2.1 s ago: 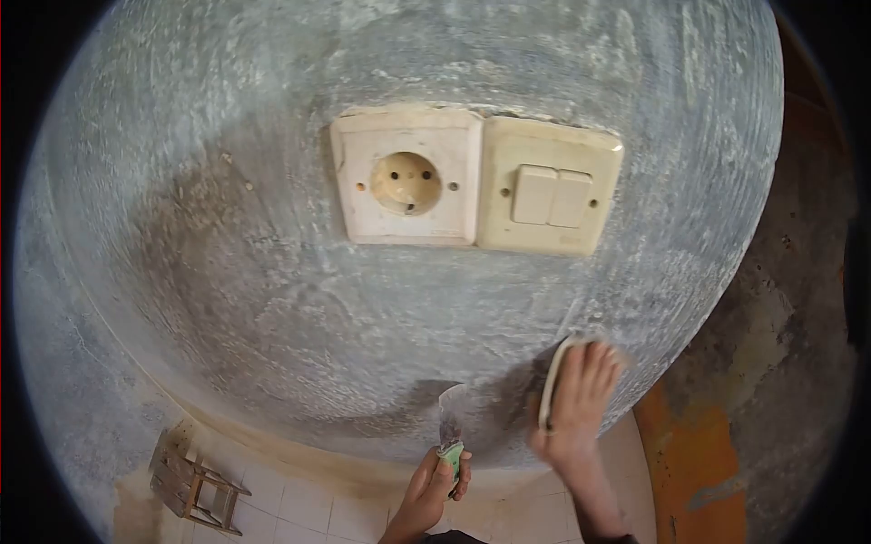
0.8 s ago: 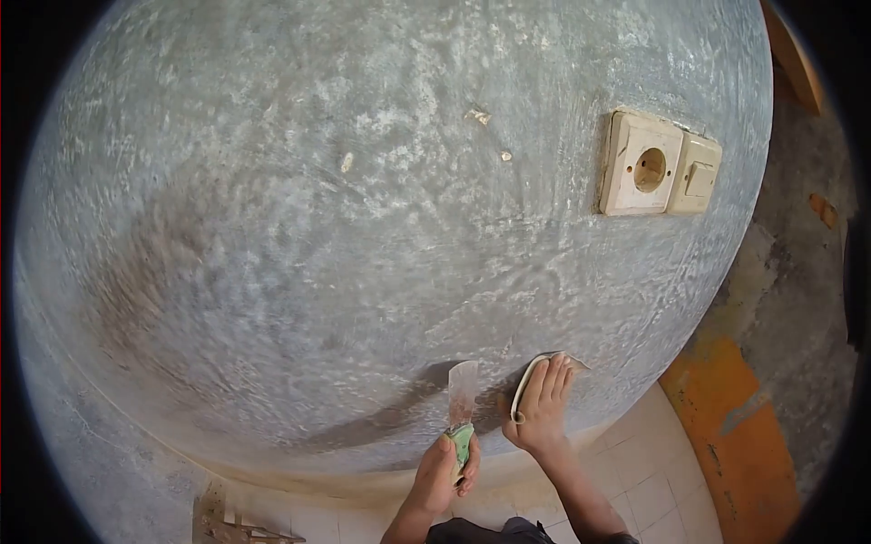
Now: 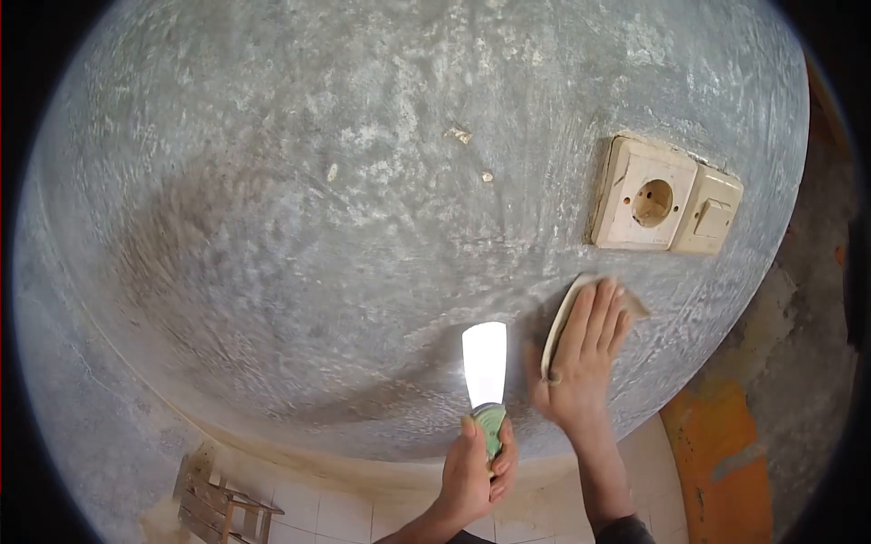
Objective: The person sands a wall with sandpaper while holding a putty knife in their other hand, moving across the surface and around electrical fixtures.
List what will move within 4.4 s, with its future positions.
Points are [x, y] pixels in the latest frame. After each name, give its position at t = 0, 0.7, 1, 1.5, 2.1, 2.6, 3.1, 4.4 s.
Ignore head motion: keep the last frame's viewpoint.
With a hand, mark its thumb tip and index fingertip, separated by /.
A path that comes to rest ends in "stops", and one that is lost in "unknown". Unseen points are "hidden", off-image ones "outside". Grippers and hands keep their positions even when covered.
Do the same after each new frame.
putty knife with green handle: [486, 392] [485, 398] [428, 402] [333, 408] [293, 417] [291, 413] [293, 413] [221, 386]
folded sheet of sandpaper: [580, 318] [546, 351] [513, 328] [449, 312] [393, 362] [369, 354] [349, 349] [211, 366]
left hand: [465, 416]/[510, 439] [457, 421]/[507, 441] [402, 425]/[445, 447] [305, 416]/[346, 437] [280, 435]/[298, 425] [280, 428]/[307, 426] [280, 426]/[308, 425] [214, 393]/[228, 396]
right hand: [537, 362]/[579, 302] [508, 391]/[541, 333] [479, 367]/[513, 304] [397, 342]/[445, 289] [363, 374]/[399, 345] [347, 375]/[371, 337] [330, 369]/[346, 330] [209, 380]/[209, 347]

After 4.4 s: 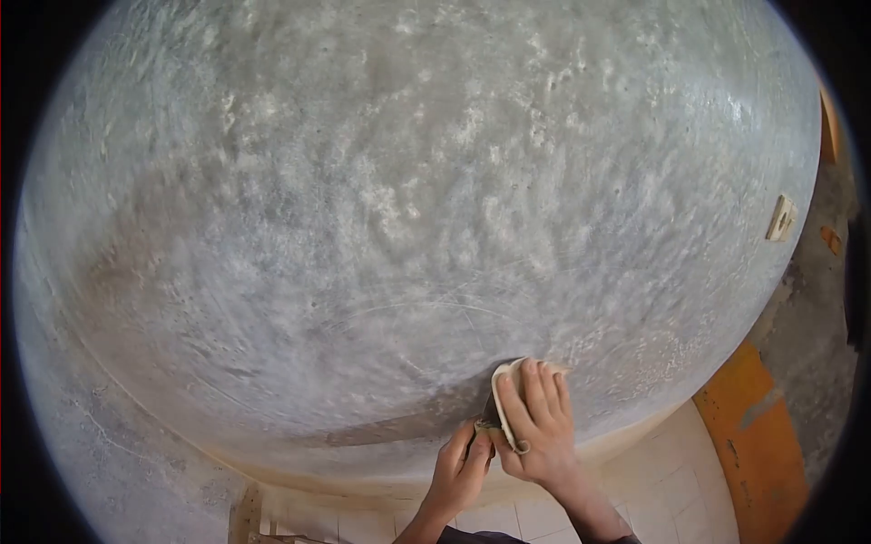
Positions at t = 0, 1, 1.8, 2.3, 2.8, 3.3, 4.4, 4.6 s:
putty knife with green handle: [487, 422] [426, 424] [254, 426] [249, 427] [245, 423] [215, 424] [190, 411] [190, 409]
folded sheet of sandpaper: [517, 394] [529, 354] [324, 367] [312, 339] [309, 363] [253, 358] [217, 382] [232, 395]
left hand: [485, 435]/[496, 431] [415, 444]/[432, 444] [237, 438]/[274, 443] [233, 445]/[268, 456] [231, 441]/[267, 454] [200, 437]/[232, 451] [174, 420]/[203, 431] [174, 419]/[202, 430]
right hand: [502, 417]/[510, 369] [478, 387]/[512, 336] [305, 385]/[322, 344] [288, 371]/[304, 321] [290, 394]/[299, 346] [237, 377]/[246, 341] [202, 382]/[219, 366] [223, 387]/[237, 378]

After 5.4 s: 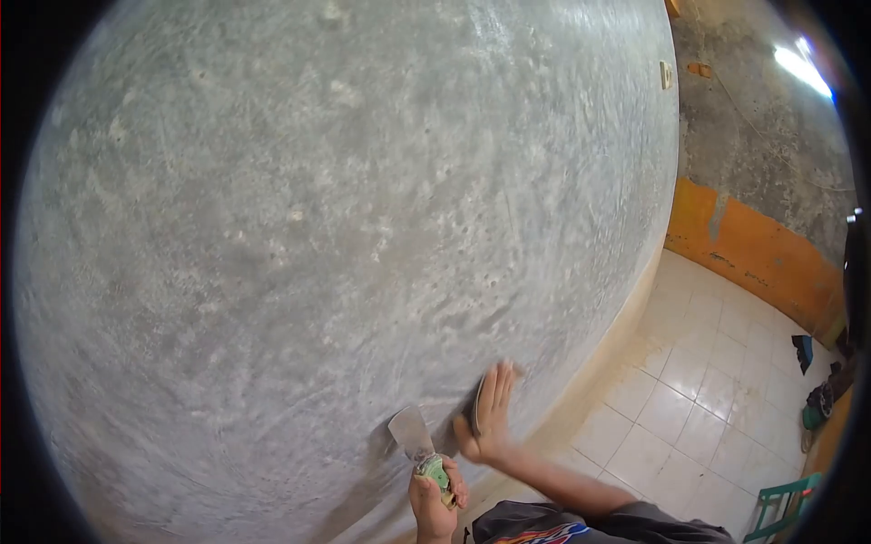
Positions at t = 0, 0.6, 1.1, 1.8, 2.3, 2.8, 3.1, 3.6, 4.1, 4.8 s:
putty knife with green handle: [423, 453] [473, 432] [525, 385] [540, 368] [541, 365] [569, 327] [587, 305] [599, 307] [594, 309] [607, 292]
folded sheet of sandpaper: [487, 394] [523, 370] [562, 317] [576, 265] [601, 224] [599, 251] [607, 216] [614, 209] [612, 274] [640, 189]
left hand: [419, 480]/[451, 465] [467, 450]/[493, 442] [525, 402]/[542, 401] [544, 381]/[559, 382] [550, 377]/[555, 384] [578, 338]/[583, 346] [600, 312]/[602, 321] [611, 314]/[614, 319] [601, 317]/[608, 322] [611, 294]/[619, 309]
right hand: [456, 410]/[495, 360] [496, 383]/[532, 338] [536, 339]/[563, 289] [550, 302]/[569, 251] [574, 260]/[598, 207] [583, 281]/[592, 232] [591, 247]/[595, 200] [598, 230]/[606, 190] [593, 286]/[610, 247] [621, 208]/[640, 179]

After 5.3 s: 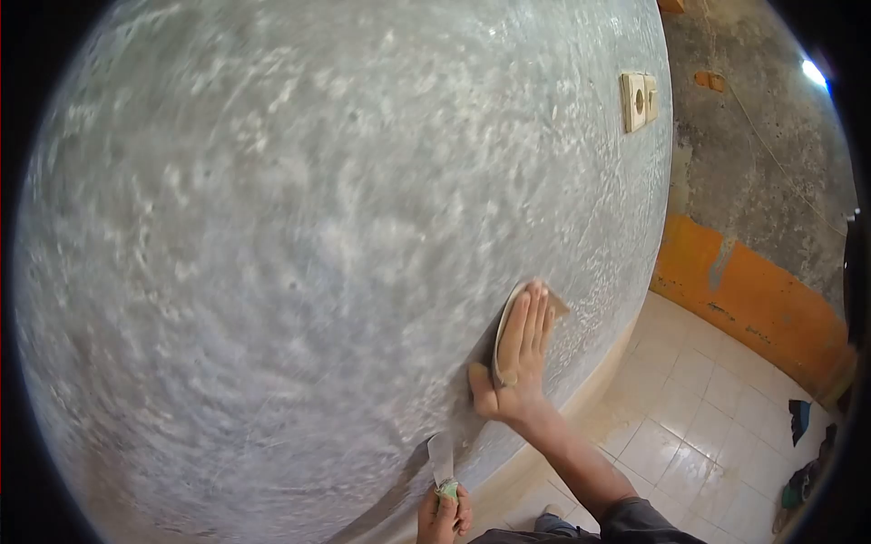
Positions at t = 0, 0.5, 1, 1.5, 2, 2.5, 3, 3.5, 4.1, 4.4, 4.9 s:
putty knife with green handle: [444, 476] [461, 465] [465, 470] [523, 423] [555, 390] [582, 359] [585, 355] [609, 324] [637, 298] [650, 291] [646, 265]
folded sheet of sandpaper: [520, 326] [552, 298] [584, 289] [617, 253] [616, 265] [635, 238] [640, 241] [645, 219] [659, 175] [648, 252] [659, 232]
left hand: [444, 490]/[462, 502] [459, 488]/[481, 484] [464, 488]/[484, 488] [527, 436]/[540, 438] unknown
right hand: [472, 369]/[522, 306] [506, 343]/[553, 284] [545, 325]/[584, 280] [584, 283]/[615, 243] [591, 288]/[618, 246] [616, 259]/[637, 229] [624, 257]/[643, 228] [625, 241]/[646, 205] [645, 198]/[659, 166] [632, 267]/[647, 234] [644, 242]/[657, 211]

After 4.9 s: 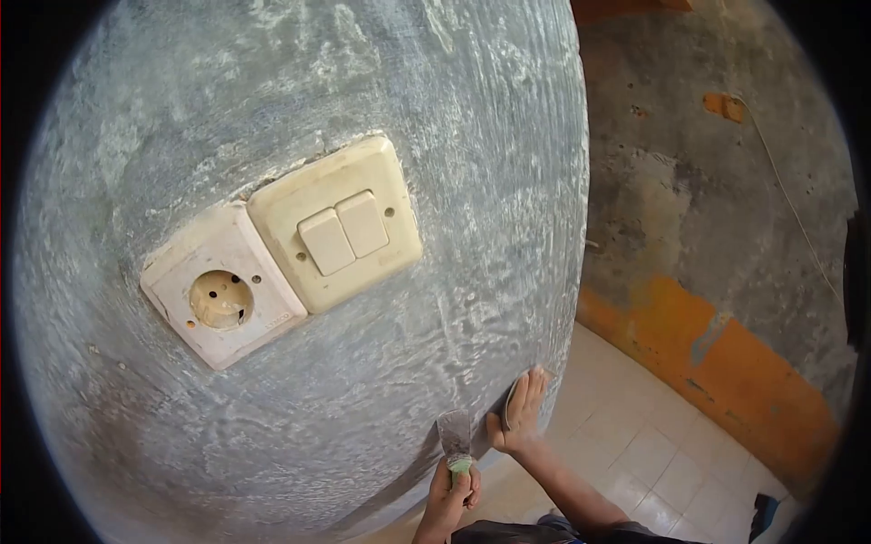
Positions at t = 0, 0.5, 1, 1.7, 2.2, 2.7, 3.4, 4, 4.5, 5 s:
putty knife with green handle: [457, 454] [505, 362] [510, 375] [479, 399] [446, 417] [444, 416] [456, 406] [465, 407] stops
folded sheet of sandpaper: [520, 398] [555, 358] [560, 353] [549, 292] [515, 357] [523, 342] [540, 323] [525, 368] [517, 376] [515, 380]
left hand: [461, 473]/[469, 463] [513, 392]/[533, 371] [512, 402]/[536, 373] [493, 429]/[494, 404] [452, 456]/[458, 421] [455, 455]/[459, 422] [477, 446]/[472, 409] [491, 440]/[492, 422] [488, 441]/[487, 425] [494, 445]/[477, 413]
right hand: [490, 408]/[526, 367] [525, 381]/[537, 332] [533, 380]/[534, 328] [514, 339]/[542, 271] [480, 380]/[517, 327] [483, 369]/[526, 313] [502, 361]/[535, 301] [502, 390]/[522, 337] [495, 399]/[512, 345] [499, 407]/[502, 355]

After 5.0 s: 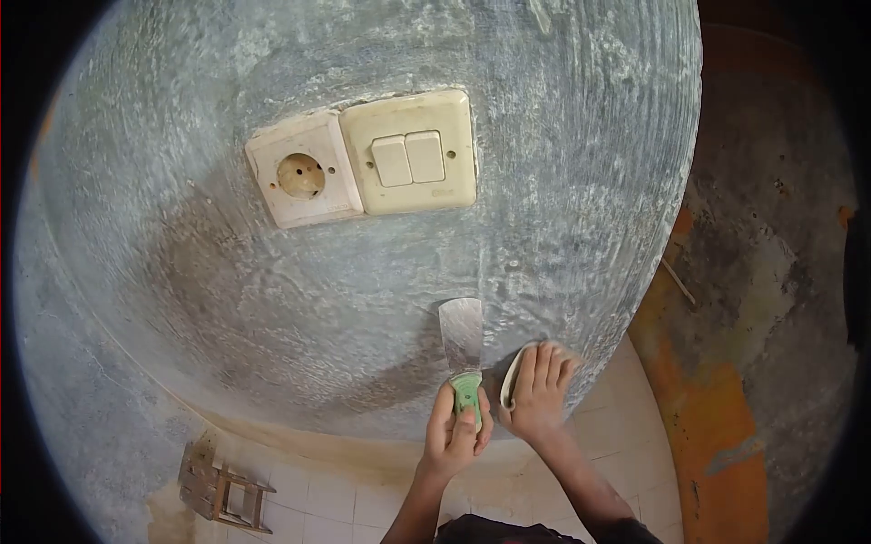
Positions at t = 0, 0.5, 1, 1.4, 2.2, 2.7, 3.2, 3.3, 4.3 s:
putty knife with green handle: [464, 366] [464, 367] [457, 377] [442, 386] [345, 378] [309, 383] [299, 387] [299, 385] [239, 376]
folded sheet of sandpaper: [533, 371] [525, 373] [526, 370] [523, 327] [428, 343] [367, 362] [328, 332] [322, 275] [246, 311]
left hand: [470, 409]/[478, 376] [470, 407]/[477, 376] [456, 405]/[470, 388] [442, 411]/[455, 395] [355, 402]/[358, 401] [305, 402]/[321, 408] [287, 400]/[311, 405] [284, 399]/[311, 403] [229, 400]/[245, 395]
right hand: [507, 387]/[534, 342] [499, 387]/[525, 340] [502, 381]/[531, 338] [489, 357]/[519, 306] [396, 356]/[432, 317] [353, 366]/[370, 333] [316, 360]/[314, 307] [301, 326]/[299, 267] [239, 329]/[241, 298]

